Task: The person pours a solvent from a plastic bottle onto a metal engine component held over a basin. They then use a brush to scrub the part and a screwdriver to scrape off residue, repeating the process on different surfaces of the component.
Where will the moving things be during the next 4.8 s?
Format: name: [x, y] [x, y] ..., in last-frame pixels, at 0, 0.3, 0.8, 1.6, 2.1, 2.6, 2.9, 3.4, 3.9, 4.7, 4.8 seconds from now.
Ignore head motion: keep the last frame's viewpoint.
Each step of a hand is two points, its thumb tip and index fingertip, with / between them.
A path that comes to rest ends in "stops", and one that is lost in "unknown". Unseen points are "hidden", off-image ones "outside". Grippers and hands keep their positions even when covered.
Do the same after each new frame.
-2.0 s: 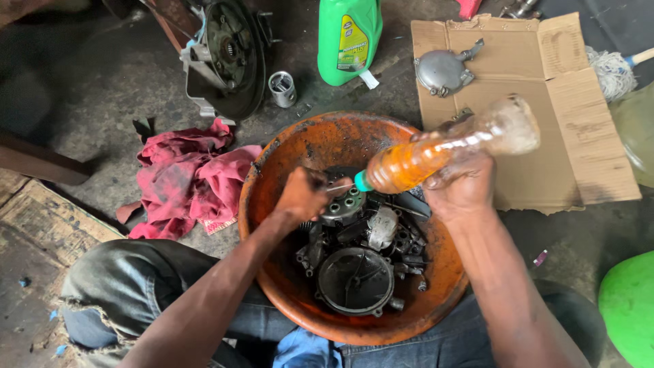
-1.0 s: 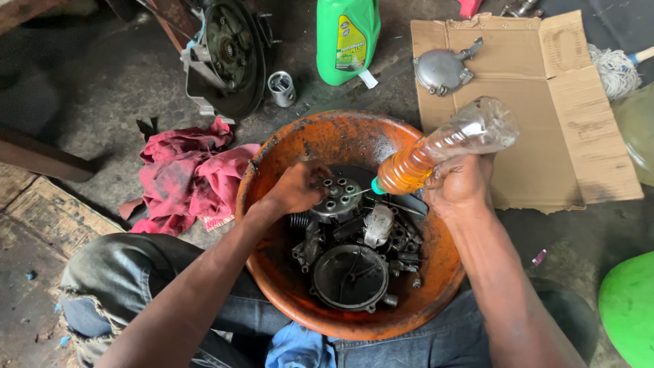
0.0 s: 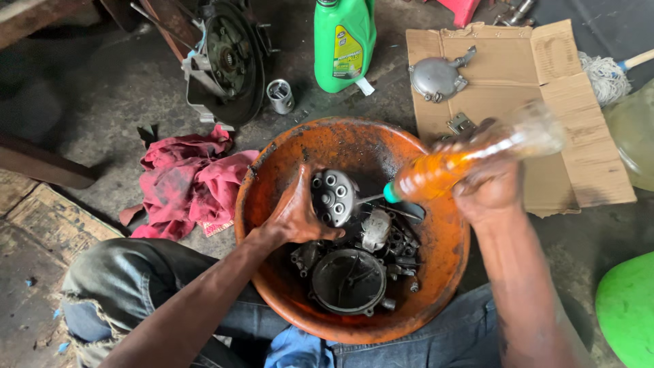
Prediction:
clear plastic bottle with teal cap: [472, 156] [462, 154] [465, 145] [448, 150] [443, 145] [428, 148] [430, 147] [415, 152] [409, 162] [431, 155] [434, 157]
round metal clutch hub with shaft: [333, 197] [333, 198] [329, 193] [336, 197] [339, 198] [345, 206] [346, 204] [344, 204] [336, 198] [335, 193] [335, 192]
left hand: [343, 231]/[323, 162] [341, 234]/[323, 167] [338, 228]/[323, 158] [340, 231]/[329, 160] [344, 233]/[333, 167] [345, 243]/[339, 171] [346, 244]/[335, 170] [349, 238]/[334, 167] [347, 235]/[331, 165] [349, 226]/[323, 160] [350, 226]/[323, 162]
right hand: [473, 145]/[476, 146] [471, 130]/[469, 136] [455, 154]/[460, 141] [434, 156]/[442, 150] [431, 151]/[441, 130] [420, 157]/[424, 138] [417, 152]/[429, 130] [401, 163]/[409, 136] [403, 154]/[402, 146] [426, 156]/[429, 149] [430, 147]/[424, 150]

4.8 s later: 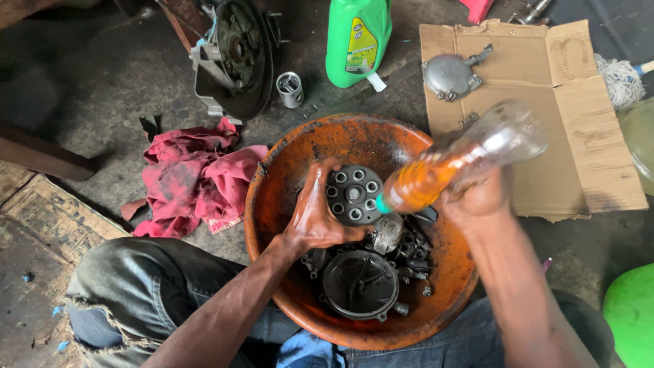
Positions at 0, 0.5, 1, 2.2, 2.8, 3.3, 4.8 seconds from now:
clear plastic bottle with teal cap: [460, 160] [492, 141] [477, 141] [452, 161] [423, 178] [445, 173] [456, 154]
round metal clutch hub with shaft: [354, 194] [340, 188] [346, 201] [350, 210] [339, 200] [335, 188] [350, 215]
left hand: [365, 229]/[340, 162] [313, 165]/[342, 167] [323, 164]/[365, 178] [332, 173]/[366, 185] [325, 173]/[352, 179] [308, 162]/[343, 163] [335, 170]/[379, 199]
right hand: [456, 150]/[449, 153] [496, 124]/[491, 134] [479, 130]/[478, 136] [453, 156]/[461, 133] [411, 186]/[420, 160] [438, 169]/[443, 153] [441, 158]/[449, 159]

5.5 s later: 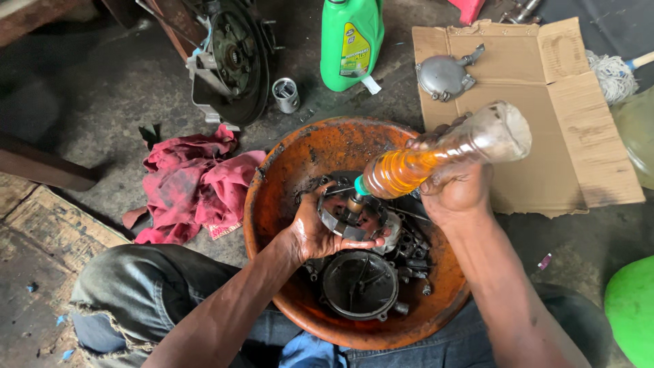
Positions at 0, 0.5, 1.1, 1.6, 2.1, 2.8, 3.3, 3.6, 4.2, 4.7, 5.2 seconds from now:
clear plastic bottle with teal cap: [442, 155] [455, 151] [452, 152] [462, 155] [448, 160] [452, 155] [435, 164] [440, 160] [452, 156] [441, 171] [450, 165]
round metal clutch hub with shaft: [350, 213] [349, 212] [352, 214] [341, 209] [342, 207] [334, 200] [335, 200] [332, 196] [334, 202] [328, 199] [329, 196]
left hand: [332, 179]/[372, 200] [332, 178]/[369, 196] [334, 174]/[371, 197] [328, 170]/[358, 191] [324, 171]/[352, 191] [312, 162]/[352, 179] [310, 163]/[351, 179] [309, 160]/[343, 172] [315, 168]/[343, 177] [301, 170]/[346, 165] [298, 165]/[342, 170]
right hand: [438, 152]/[450, 138] [442, 162]/[454, 137] [443, 148]/[448, 142] [448, 162]/[469, 135] [442, 156]/[456, 140] [436, 152]/[446, 142] [430, 156]/[441, 141] [439, 150]/[439, 145] [445, 149]/[442, 149] [436, 172]/[447, 156] [447, 168]/[454, 151]

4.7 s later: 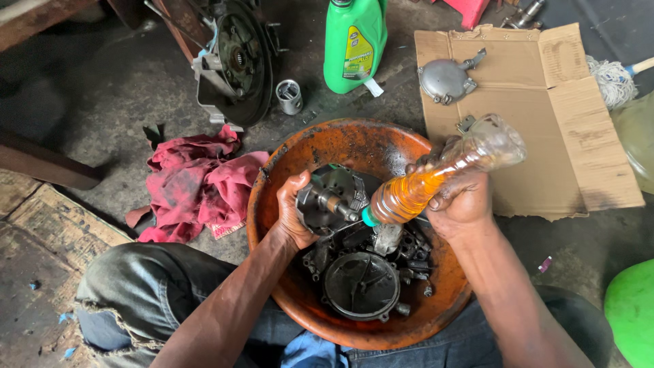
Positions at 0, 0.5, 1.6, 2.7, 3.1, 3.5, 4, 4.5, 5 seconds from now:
clear plastic bottle with teal cap: [442, 174] [452, 168] [434, 170] [437, 160] [447, 159] [440, 168] [443, 165] [451, 160] [450, 161]
round metal clutch hub with shaft: [330, 200] [331, 198] [347, 211] [352, 220] [346, 214] [332, 201] [337, 201] [333, 201] [341, 205]
left hand: [304, 172]/[348, 167] [301, 166]/[344, 172] [328, 182]/[366, 189] [334, 181]/[369, 198] [330, 179]/[359, 193] [307, 171]/[344, 176] [313, 177]/[342, 183] [303, 161]/[350, 175] [325, 173]/[348, 186]
right hand: [438, 175]/[448, 159] [449, 171]/[455, 153] [424, 176]/[435, 151] [438, 150]/[440, 146] [444, 147]/[444, 140] [443, 151]/[446, 152] [440, 152]/[442, 147] [448, 149]/[452, 150] [441, 149]/[443, 145]

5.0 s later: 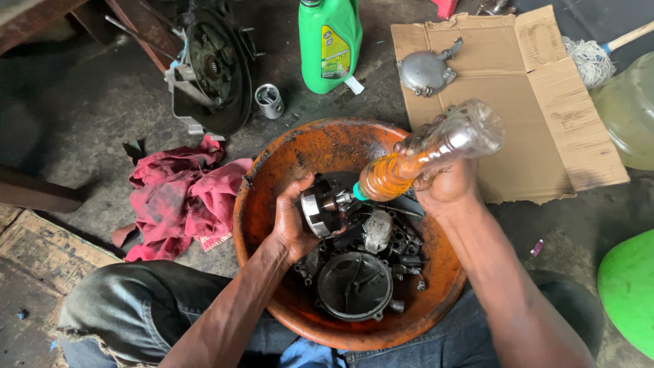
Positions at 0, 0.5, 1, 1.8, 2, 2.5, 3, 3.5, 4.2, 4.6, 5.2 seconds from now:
clear plastic bottle with teal cap: [429, 154] [433, 155] [432, 153] [429, 158] [461, 133] [504, 123] [525, 119] [525, 127] [527, 129] [551, 103] [564, 95]
round metal clutch hub with shaft: [327, 206] [328, 207] [329, 209] [317, 203] [324, 188] [361, 168] [345, 158] [361, 179] [387, 160] [381, 160] [483, 77]
left hand: [307, 176]/[332, 186] [309, 178]/[333, 185] [312, 179]/[334, 186] [290, 172]/[323, 175] [305, 148]/[327, 158] [378, 168]/[340, 126] [385, 156]/[340, 113] [396, 192]/[364, 141] [417, 189]/[389, 104] [403, 188]/[382, 112] [511, 98]/[484, 56]
right hand: [419, 143]/[421, 139] [427, 142]/[430, 132] [432, 138]/[430, 132] [439, 138]/[434, 140] [467, 130]/[476, 130] [523, 125]/[498, 127] [544, 113]/[508, 119] [539, 118]/[505, 122] [545, 123]/[511, 127] [571, 101]/[529, 106] [574, 95]/[546, 91]

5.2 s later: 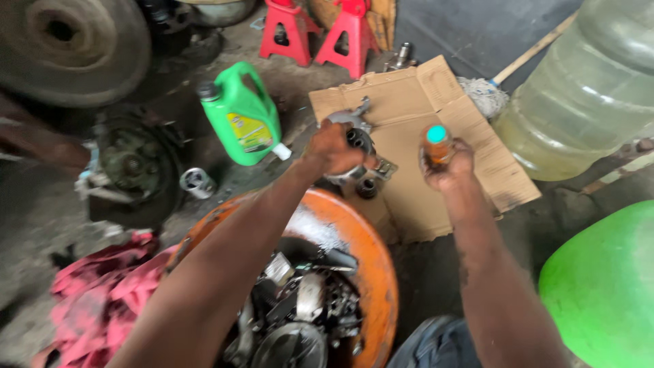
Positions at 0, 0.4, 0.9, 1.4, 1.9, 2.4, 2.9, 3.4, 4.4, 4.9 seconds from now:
clear plastic bottle with teal cap: [437, 146] [437, 146] [434, 147] [377, 158] [265, 178] [292, 180] [267, 181] stops
round metal clutch hub with shaft: [356, 146] [377, 158] [383, 162] [351, 161] stops
small silver metal engine housing: [311, 296] [311, 296] [311, 296] [311, 296] [311, 296] [311, 296] [295, 300] [228, 281] [225, 272] [221, 276]
small cleaning brush: hidden hidden hidden hidden [278, 286] [278, 286] [274, 262] [235, 284] [186, 306] [189, 306]
left hand: [372, 167]/[350, 129] [387, 160]/[374, 147] [383, 145]/[371, 133] [266, 240]/[267, 236] [210, 286]/[212, 277] [212, 296]/[214, 285] [259, 331]/[277, 281] [187, 293]/[210, 265] [168, 270]/[199, 267] [169, 282]/[197, 272]
right hand: [456, 139]/[433, 139] [453, 142]/[433, 146] [452, 142]/[434, 147] [389, 143]/[374, 146] [289, 155]/[273, 164] [317, 156]/[296, 183] [274, 266]/[284, 253] [252, 284]/[253, 263] [213, 299]/[226, 286] [214, 302]/[221, 289]

